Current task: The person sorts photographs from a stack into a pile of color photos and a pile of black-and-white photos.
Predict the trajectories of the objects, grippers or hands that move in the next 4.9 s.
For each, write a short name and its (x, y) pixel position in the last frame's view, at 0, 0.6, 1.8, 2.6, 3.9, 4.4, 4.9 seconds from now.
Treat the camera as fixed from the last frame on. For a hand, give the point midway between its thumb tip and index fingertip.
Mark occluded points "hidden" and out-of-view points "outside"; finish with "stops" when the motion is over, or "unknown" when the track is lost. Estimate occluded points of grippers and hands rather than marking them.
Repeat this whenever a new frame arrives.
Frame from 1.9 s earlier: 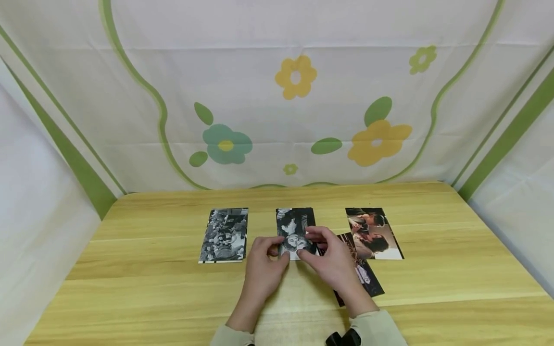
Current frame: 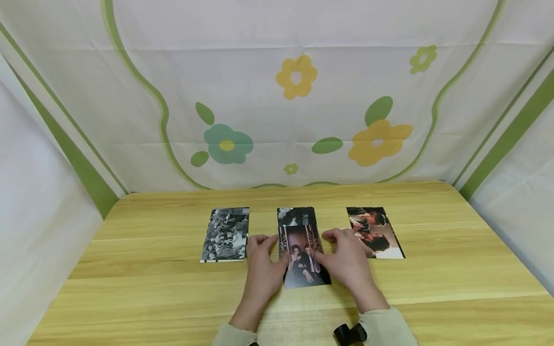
color photo of two seated men: (305, 255) (303, 251) (296, 243) (293, 236) stops
left hand: (283, 248) (281, 243) (274, 235) stops
right hand: (318, 247) (317, 246) (310, 235) stops

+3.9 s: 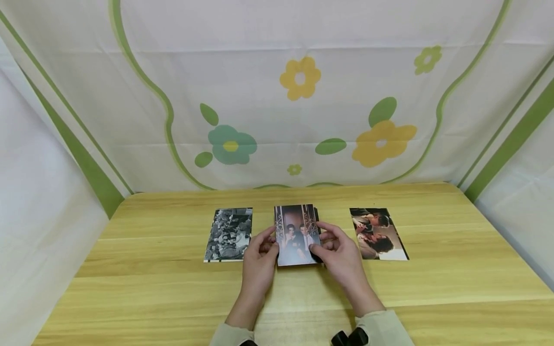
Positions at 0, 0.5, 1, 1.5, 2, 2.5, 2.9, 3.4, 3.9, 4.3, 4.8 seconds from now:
color photo of two seated men: (298, 235) (297, 234) (297, 234) (297, 233) (297, 231) (297, 228) (306, 229) (368, 228) (378, 231) stops
left hand: (277, 238) (278, 239) (277, 238) (279, 238) (278, 235) (277, 233) (288, 234) (352, 232) (367, 237) (367, 240) (361, 243)
right hand: (314, 236) (315, 236) (314, 236) (314, 235) (314, 233) (317, 230) (327, 229) (390, 231) (405, 237) stops

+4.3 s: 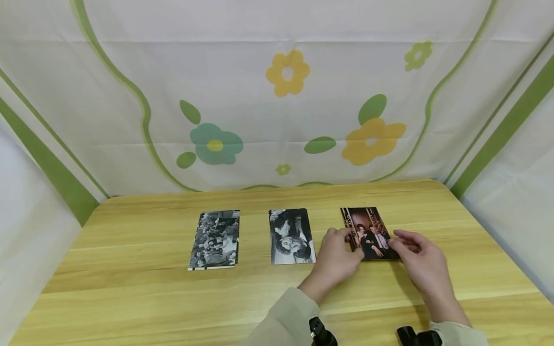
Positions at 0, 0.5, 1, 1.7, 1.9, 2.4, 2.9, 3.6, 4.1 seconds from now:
left hand: (359, 242) (352, 245) (267, 237) (253, 245) (251, 245) (255, 246) (270, 251) (278, 252) (274, 249)
right hand: (395, 237) (393, 235) (344, 232) (317, 231) (317, 231) (316, 235) (314, 237) (311, 240) (309, 240)

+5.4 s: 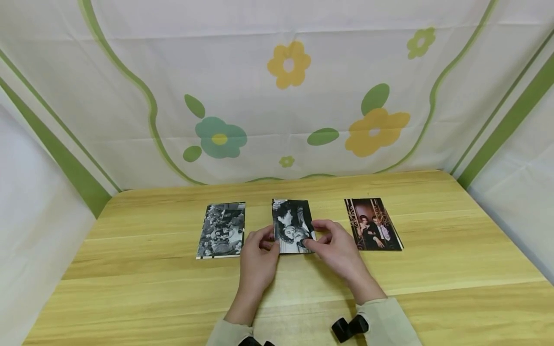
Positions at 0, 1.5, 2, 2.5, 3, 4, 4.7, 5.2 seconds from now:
black-and-white photo of a couple: (293, 226) (292, 221) (292, 221) (290, 221) (290, 221) (285, 221) (275, 220) (230, 227)
left hand: (277, 237) (275, 234) (272, 233) (272, 233) (272, 232) (267, 232) (255, 233) (208, 240)
right hand: (308, 233) (314, 228) (312, 229) (311, 229) (310, 229) (307, 230) (295, 234) (249, 241)

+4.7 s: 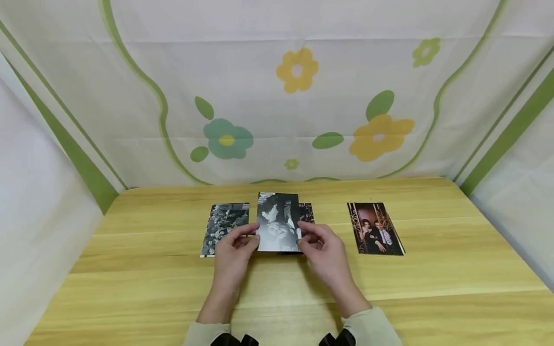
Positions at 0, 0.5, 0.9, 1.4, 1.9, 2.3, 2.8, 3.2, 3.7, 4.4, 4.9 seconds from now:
black-and-white photo of a couple: (279, 221) (235, 227) (222, 229) (226, 229) stops
left hand: (258, 233) (213, 239) (197, 241) (201, 241) (205, 242) (207, 242) (206, 243) (206, 244) (240, 232) (280, 237) (287, 239)
right hand: (298, 236) (252, 241) (237, 242) (239, 243) (241, 244) (240, 244) (240, 245) (240, 245) (275, 228) (317, 226) (310, 230)

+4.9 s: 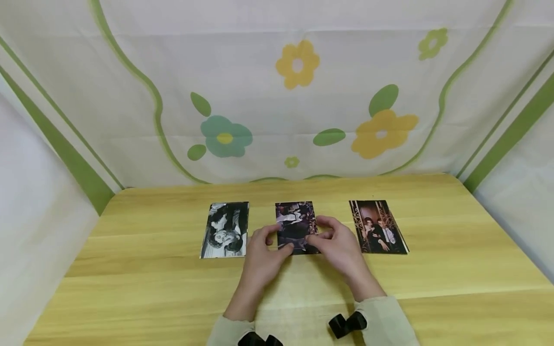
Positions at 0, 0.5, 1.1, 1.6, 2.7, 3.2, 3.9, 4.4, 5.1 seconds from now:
dark purple-toned color photo: (297, 227) (298, 228) (296, 228) (295, 229) (296, 228) (294, 223) (291, 219) (291, 219) (291, 212)
left hand: (288, 239) (288, 237) (286, 236) (284, 236) (278, 236) (277, 234) (275, 230) (275, 231) (273, 224)
right hand: (312, 230) (311, 228) (310, 229) (309, 231) (313, 230) (314, 225) (314, 221) (311, 223) (313, 217)

